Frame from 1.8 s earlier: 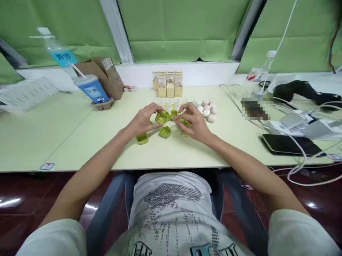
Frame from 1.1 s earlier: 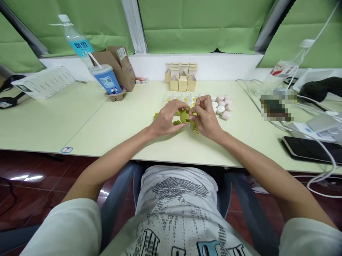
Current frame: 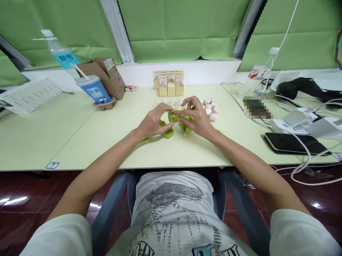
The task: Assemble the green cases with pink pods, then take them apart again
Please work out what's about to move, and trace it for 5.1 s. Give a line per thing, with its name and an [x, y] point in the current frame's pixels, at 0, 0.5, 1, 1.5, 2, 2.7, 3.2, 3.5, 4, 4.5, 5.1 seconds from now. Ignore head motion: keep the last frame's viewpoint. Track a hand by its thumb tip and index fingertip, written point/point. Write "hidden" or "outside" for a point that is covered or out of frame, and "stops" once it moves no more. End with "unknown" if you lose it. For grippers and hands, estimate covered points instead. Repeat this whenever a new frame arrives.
left hand: [173, 123]/[173, 112] [178, 126]/[179, 112] [164, 119]/[165, 113] [182, 132]/[183, 113] [175, 123]/[184, 113] [178, 132]/[179, 126] [183, 129]/[183, 113] [184, 128]/[180, 112] [184, 129]/[183, 113] [183, 128]/[184, 116] [188, 130]/[186, 108]
right hand: [177, 117]/[176, 118] [180, 116]/[177, 117] [201, 122]/[204, 123] [188, 123]/[192, 117] [178, 124]/[178, 123] [200, 120]/[203, 121] [184, 115]/[179, 118] [179, 117]/[180, 119] [181, 122]/[180, 124] [206, 124]/[205, 126] [182, 120]/[186, 120]

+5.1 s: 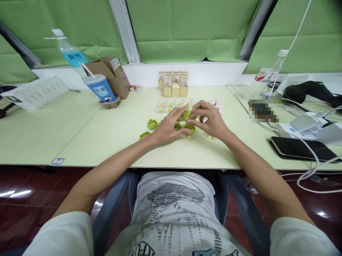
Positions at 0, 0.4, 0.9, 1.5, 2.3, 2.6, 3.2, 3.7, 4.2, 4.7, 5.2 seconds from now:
left hand: [191, 131]/[190, 108] [189, 133]/[185, 112] [189, 131]/[186, 113] [186, 128]/[184, 118] [186, 125]/[186, 107] [185, 125]/[188, 109] [181, 122]/[184, 114] [173, 121]/[169, 122] [184, 123]/[182, 105] [183, 123]/[184, 108] [179, 120]/[176, 106]
right hand: [186, 121]/[189, 121] [185, 121]/[182, 124] [187, 122]/[188, 125] [201, 122]/[203, 121] [182, 117]/[185, 118] [185, 118]/[184, 117] [201, 115]/[203, 113] [190, 113]/[182, 111] [179, 118]/[180, 117] [183, 116]/[183, 118] [190, 113]/[189, 112]

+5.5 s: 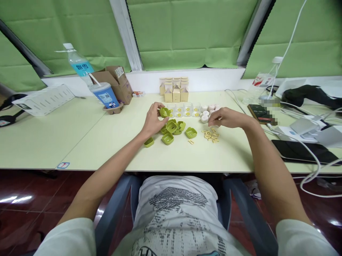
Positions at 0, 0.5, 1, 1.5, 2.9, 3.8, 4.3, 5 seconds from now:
green plastic case: hidden [164, 128] [164, 128] [164, 128] [164, 128] [168, 122] [169, 122] [170, 120]
green plastic case: [153, 128] [153, 128] [153, 128] [153, 128] [153, 128] [159, 121] [160, 122] [162, 120]
green plastic case: [165, 112] [167, 116] [159, 122] [162, 122] [165, 114] [186, 123] [185, 122] [188, 119]
green plastic case: hidden [184, 122] [185, 121] hidden [192, 126] [192, 120] hidden hidden
left hand: [167, 118]/[165, 108] [169, 121]/[168, 116] [163, 124]/[162, 122] [166, 124]/[159, 125] [166, 114]/[158, 108] [166, 125]/[165, 122] [166, 124]/[164, 122] [168, 122]/[166, 119]
right hand: [209, 124]/[210, 128] [186, 126]/[186, 127] [180, 121]/[179, 122] [167, 123]/[172, 124] [164, 121]/[160, 116] [195, 125]/[190, 121] [190, 125]/[191, 125] [188, 118]/[192, 118]

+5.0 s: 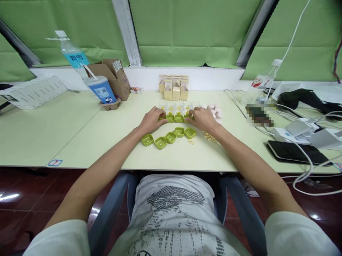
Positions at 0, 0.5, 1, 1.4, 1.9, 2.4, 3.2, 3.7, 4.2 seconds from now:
green plastic case: [148, 140] [147, 142] [151, 140] [152, 135] hidden hidden hidden hidden hidden
green plastic case: [160, 143] [160, 143] [161, 145] [162, 137] [164, 134] [164, 134] [169, 130] [167, 127] [168, 125]
green plastic case: [170, 137] [170, 137] [171, 140] [174, 139] [172, 135] [174, 135] [178, 130] [177, 127] [177, 125]
green plastic case: [180, 132] [180, 132] [180, 132] [180, 132] [183, 133] [185, 132] [187, 129] [187, 126] [186, 124]
green plastic case: [190, 133] [189, 131] [189, 131] [190, 130] hidden hidden hidden [195, 127] hidden
left hand: [167, 120]/[165, 117] [152, 146]/[153, 142] [156, 147]/[159, 145] [158, 144]/[161, 139] [170, 141]/[171, 137] [166, 139]/[167, 131] [172, 135]/[170, 124] [169, 130]/[165, 123] [171, 128]/[166, 119]
right hand: [187, 117]/[191, 117] [189, 130]/[183, 131] [174, 142]/[176, 145] [181, 130]/[179, 131] [183, 132]/[181, 136] [182, 137]/[182, 133] [180, 133]/[189, 128] [187, 128]/[189, 126] [183, 126]/[189, 124]

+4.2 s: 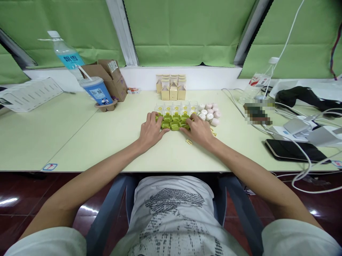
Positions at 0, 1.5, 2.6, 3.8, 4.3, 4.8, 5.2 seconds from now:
left hand: [169, 129]/[163, 120] [158, 118]/[153, 113] [159, 120]/[154, 115] [154, 159]/[152, 155] [108, 216]/[108, 218] [118, 212]/[114, 218] [121, 207]/[116, 209]
right hand: [181, 127]/[186, 124] [206, 134]/[203, 127] [206, 132]/[204, 131] unknown

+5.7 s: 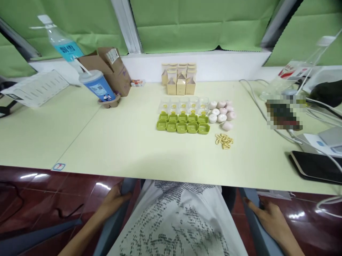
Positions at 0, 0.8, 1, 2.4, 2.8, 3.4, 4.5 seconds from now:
green plastic case: [161, 126] [161, 126] [161, 126] [161, 127] [156, 124] [182, 125] [186, 134]
yellow rubber band: hidden hidden hidden hidden [217, 141] [193, 121] hidden
left hand: [131, 193]/[132, 187] [159, 113]/[155, 104] [158, 105]/[153, 103] [167, 128]/[161, 127] [165, 132]/[159, 126] [190, 132]/[186, 119] [193, 143]/[195, 132]
right hand: [243, 198]/[249, 207] [214, 110]/[222, 96] [210, 119]/[220, 101] [213, 144]/[211, 141] [219, 144]/[213, 143] [193, 125]/[187, 117] [190, 137]/[187, 141]

